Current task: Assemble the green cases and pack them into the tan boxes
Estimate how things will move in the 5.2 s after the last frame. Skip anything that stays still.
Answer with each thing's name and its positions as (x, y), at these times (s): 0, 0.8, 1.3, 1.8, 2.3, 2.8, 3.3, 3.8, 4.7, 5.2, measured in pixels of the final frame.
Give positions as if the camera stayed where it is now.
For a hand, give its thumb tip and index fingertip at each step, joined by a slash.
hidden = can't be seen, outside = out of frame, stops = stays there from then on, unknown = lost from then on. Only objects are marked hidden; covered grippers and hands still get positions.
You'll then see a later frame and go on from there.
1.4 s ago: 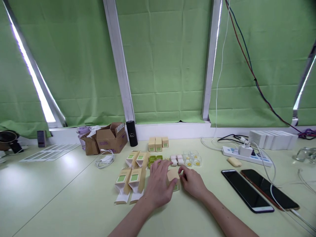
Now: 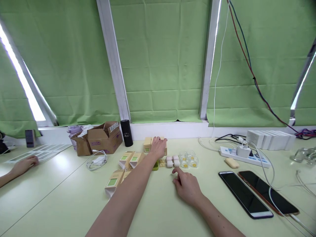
green plastic case shell: (155, 167) (155, 167) (155, 167) (155, 167) (155, 167) (154, 167) (155, 171) (166, 178) (166, 176) (166, 175)
left hand: (162, 151)/(167, 142) (168, 159)/(168, 151) (168, 157)/(167, 148) (166, 160)/(167, 156) (142, 172)/(147, 173) (143, 176)/(152, 173) (145, 178)/(153, 177) (159, 187)/(164, 189) (159, 184)/(164, 173) (160, 179)/(161, 171)
right hand: (178, 180)/(173, 175) (178, 181)/(173, 175) (178, 181)/(174, 175) (177, 181)/(173, 176) (177, 181)/(173, 177) (175, 179)/(173, 177) (176, 180)/(172, 177) (170, 185)/(167, 174) (170, 183)/(170, 170) (170, 184)/(169, 167)

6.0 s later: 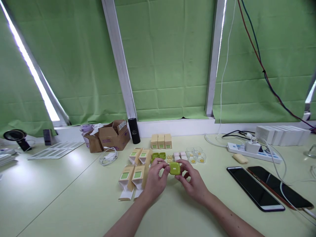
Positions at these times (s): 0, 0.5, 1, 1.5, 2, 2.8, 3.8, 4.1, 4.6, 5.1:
green plastic case shell: (175, 169) (176, 167) (178, 168) (177, 172) (173, 170) (165, 161) (164, 160) (167, 162) (171, 165) (172, 167)
small pale yellow ring tab: hidden hidden hidden hidden hidden hidden (176, 171) (178, 165) (182, 161) (180, 164)
left hand: (168, 166)/(169, 171) (169, 170)/(171, 172) (171, 173)/(172, 177) (174, 177)/(175, 165) (173, 176)/(174, 165) (167, 168)/(162, 157) (166, 166)/(162, 156) (169, 169)/(164, 157) (172, 173)/(169, 160) (172, 174)/(170, 161)
right hand: (178, 176)/(176, 164) (178, 173)/(177, 163) (180, 170)/(177, 165) (178, 172)/(175, 169) (180, 168)/(175, 168) (175, 173)/(170, 167) (179, 168)/(176, 167) (179, 165)/(178, 163) (184, 162)/(182, 164) (181, 164)/(180, 163)

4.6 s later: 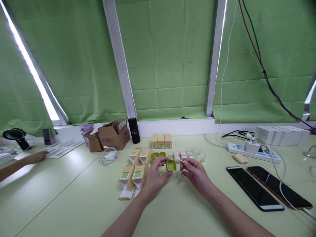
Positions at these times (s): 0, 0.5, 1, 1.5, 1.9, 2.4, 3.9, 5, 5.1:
green plastic case shell: (171, 165) (172, 167) (173, 171) (175, 172) (175, 173) (175, 174) (176, 168) stops
small pale yellow ring tab: (182, 161) (180, 164) (176, 169) (176, 171) hidden hidden hidden hidden hidden
left hand: (172, 172)/(169, 160) (172, 174)/(170, 161) (173, 177)/(174, 165) (174, 178)/(176, 167) (174, 179)/(177, 166) (175, 179)/(177, 167) (170, 170)/(171, 172) stops
right hand: (184, 162)/(182, 163) (181, 164)/(180, 163) (182, 170)/(175, 169) (182, 170)/(176, 171) (182, 170)/(177, 172) (182, 171)/(177, 175) (181, 173)/(177, 163) stops

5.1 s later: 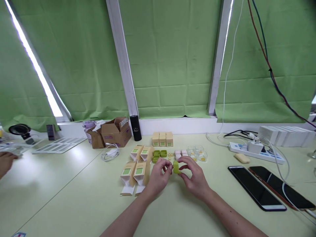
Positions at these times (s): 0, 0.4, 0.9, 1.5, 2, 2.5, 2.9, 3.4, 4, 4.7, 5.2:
left hand: (172, 166)/(172, 171) (171, 166)/(171, 171) (171, 165)/(171, 171) (170, 165)/(170, 171) (163, 160)/(164, 163) (170, 169)/(172, 159) (173, 172)/(175, 160) (173, 172)/(176, 160) (173, 172)/(176, 160) (173, 172)/(176, 160) (173, 170)/(174, 158)
right hand: (182, 173)/(178, 163) (182, 173)/(178, 163) (182, 172)/(178, 163) (181, 172)/(178, 162) (182, 171)/(179, 160) (182, 171)/(177, 159) (182, 172)/(176, 167) (182, 172)/(174, 168) (182, 171)/(174, 169) (182, 171)/(174, 167) (181, 171)/(177, 160)

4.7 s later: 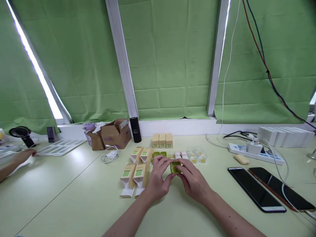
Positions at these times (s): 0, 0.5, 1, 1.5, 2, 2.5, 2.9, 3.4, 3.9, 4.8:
green plastic case shell: (175, 167) (176, 166) (176, 166) (175, 167) (177, 168) (178, 167) (178, 168) (177, 171) (169, 161) (169, 163)
small pale yellow ring tab: hidden hidden (177, 173) (176, 168) (180, 166) (177, 163) (176, 164) hidden hidden hidden
left hand: (173, 174)/(175, 162) (173, 172)/(173, 160) (172, 168)/(173, 165) (170, 164)/(172, 170) (170, 165)/(171, 168) (171, 168)/(172, 161) (173, 173)/(173, 161) (176, 176)/(180, 166) (170, 166)/(166, 155) (170, 171)/(165, 158)
right hand: (181, 173)/(173, 169) (181, 172)/(176, 162) (184, 166)/(179, 161) (180, 173)/(177, 162) (180, 175)/(177, 162) (180, 172)/(180, 160) (181, 170)/(181, 158) (179, 170)/(179, 159) (190, 161)/(188, 158) (190, 160)/(185, 159)

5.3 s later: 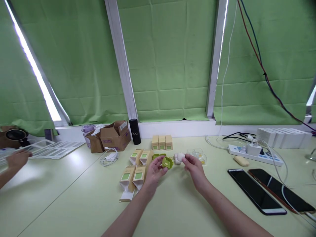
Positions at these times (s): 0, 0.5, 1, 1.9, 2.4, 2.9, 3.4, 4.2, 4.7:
green plastic case shell: (167, 163) (165, 162) (165, 163) (170, 168) (172, 169) (172, 169) (173, 169) (174, 167) (173, 166)
white rounded cube insert: (181, 157) (178, 166) (179, 169) (177, 167) stops
left hand: (168, 168)/(165, 157) (163, 163)/(165, 156) (164, 164)/(166, 157) (171, 168)/(171, 162) (173, 170)/(172, 163) (173, 170)/(172, 163) (175, 171)/(173, 164) (176, 175)/(174, 160) (173, 171)/(173, 160)
right hand: (182, 157)/(181, 157) (181, 169)/(180, 163) (177, 170)/(177, 166) (177, 167)/(177, 165) (175, 170)/(175, 168) (175, 170)/(174, 168) (176, 169)/(175, 165) (177, 166)/(177, 168) (176, 168)/(178, 169)

